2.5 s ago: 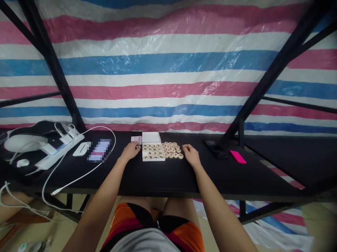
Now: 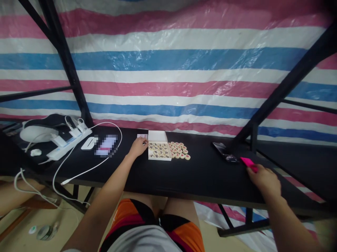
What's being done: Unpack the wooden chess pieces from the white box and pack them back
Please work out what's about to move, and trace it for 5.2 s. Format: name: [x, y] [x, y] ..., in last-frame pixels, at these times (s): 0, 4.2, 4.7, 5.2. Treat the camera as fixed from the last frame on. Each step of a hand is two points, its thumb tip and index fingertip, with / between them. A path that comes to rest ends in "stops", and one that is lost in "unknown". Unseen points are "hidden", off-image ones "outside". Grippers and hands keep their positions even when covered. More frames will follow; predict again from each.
pink sticky note pad: [249, 164] [256, 163] [257, 168] [258, 169]
left hand: [147, 143]/[148, 143] [155, 147]/[157, 147] [154, 147]/[157, 147] [149, 143]/[151, 143]
right hand: [245, 164]/[253, 169] [250, 166]/[253, 161] [258, 169]/[260, 174] [262, 160]/[269, 155]

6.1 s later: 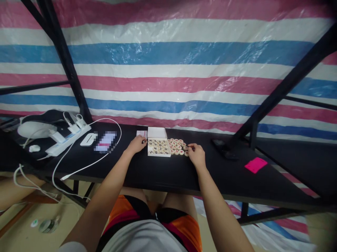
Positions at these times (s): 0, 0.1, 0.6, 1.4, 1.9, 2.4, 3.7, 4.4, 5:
round wooden chess piece: [150, 148] [150, 148] [150, 148] [150, 148] [150, 148] [146, 140] [139, 145] [143, 147] [144, 147]
left hand: [146, 143]/[146, 143] [146, 143]/[147, 142] [152, 145]/[150, 142] [152, 146]/[150, 144] [145, 148]/[145, 145] [149, 140]/[149, 138] [143, 141]/[138, 145] [143, 145]/[145, 143] [153, 155]/[151, 152]

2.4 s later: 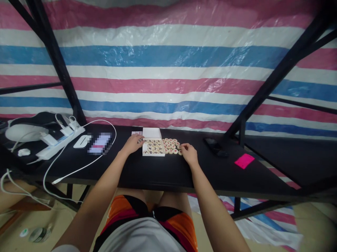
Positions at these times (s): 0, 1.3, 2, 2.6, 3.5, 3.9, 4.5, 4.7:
round wooden chess piece: [142, 141] [134, 146] [139, 148] stops
left hand: [144, 140]/[144, 138] [138, 142]/[133, 146] [139, 145]/[141, 143] [148, 155]/[146, 152] [140, 154]/[138, 153] [141, 145]/[137, 147] [141, 141]/[140, 143] [141, 141]/[140, 143]
right hand: [182, 147]/[181, 146] [182, 147]/[180, 147] [182, 147]/[180, 147] [182, 147]/[180, 147] [182, 147]/[180, 147] [170, 149]/[168, 147] [161, 155]/[159, 154] [161, 155]/[159, 154]

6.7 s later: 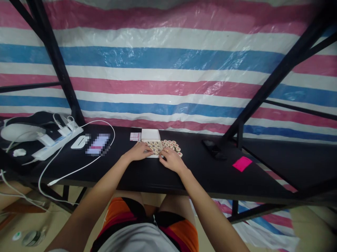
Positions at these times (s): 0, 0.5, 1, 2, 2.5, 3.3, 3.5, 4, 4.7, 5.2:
round wooden chess piece: [149, 148] [148, 145] [135, 143] stops
round wooden chess piece: hidden hidden [148, 153] [149, 152] [134, 142] [134, 147] [134, 148] hidden hidden [134, 147]
round wooden chess piece: hidden hidden hidden hidden [149, 146] [149, 146] [149, 146] [148, 146] [138, 141] [133, 150]
left hand: [153, 154]/[152, 154] [151, 147]/[150, 151] [136, 142]/[137, 145] [152, 156]/[151, 155] [137, 141]/[137, 142] [136, 144]/[134, 144] [136, 143]/[134, 142] [150, 148]/[150, 149] [141, 142]/[141, 141] [135, 153]/[133, 152]
right hand: [160, 156]/[160, 158] [160, 156]/[160, 158] [161, 156]/[160, 158] [160, 156]/[160, 158] [160, 156]/[160, 158] [161, 156]/[160, 157] [160, 156]/[159, 157] [161, 155]/[159, 155] [186, 149]/[186, 148] [189, 149]/[187, 147]

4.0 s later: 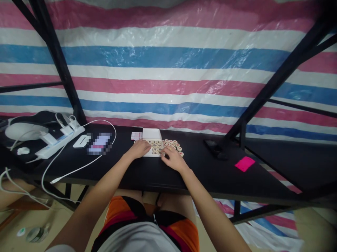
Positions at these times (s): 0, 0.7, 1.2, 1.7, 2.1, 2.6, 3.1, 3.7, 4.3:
round wooden chess piece: [149, 146] [140, 140] [134, 150] stops
round wooden chess piece: [149, 143] [149, 143] [149, 143] [149, 143] [149, 143] [149, 143] [150, 142] [146, 141] [133, 153]
left hand: [151, 148]/[152, 149] [143, 142]/[143, 140] [136, 153]/[135, 152] [141, 158]/[135, 156] [141, 149]/[135, 154] [137, 145]/[134, 152] [150, 144]/[150, 143] [148, 141]/[148, 141] [133, 155]/[133, 155]
right hand: [162, 155]/[160, 154] [188, 149]/[188, 148] [190, 149]/[189, 147] [190, 149]/[188, 148] stops

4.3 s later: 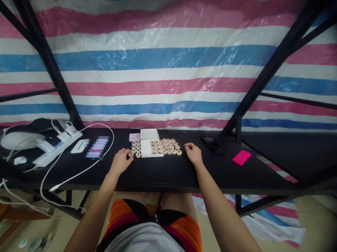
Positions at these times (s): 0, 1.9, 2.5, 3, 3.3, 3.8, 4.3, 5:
round wooden chess piece: [154, 152] hidden [155, 150] [156, 148] [150, 143] [129, 145] stops
right hand: [187, 147]/[184, 146] [186, 147]/[184, 146] [186, 147]/[184, 146] [186, 147]/[184, 146] [186, 147]/[184, 146] [187, 147]/[184, 146] [187, 146]/[184, 144] [160, 158]/[158, 156]

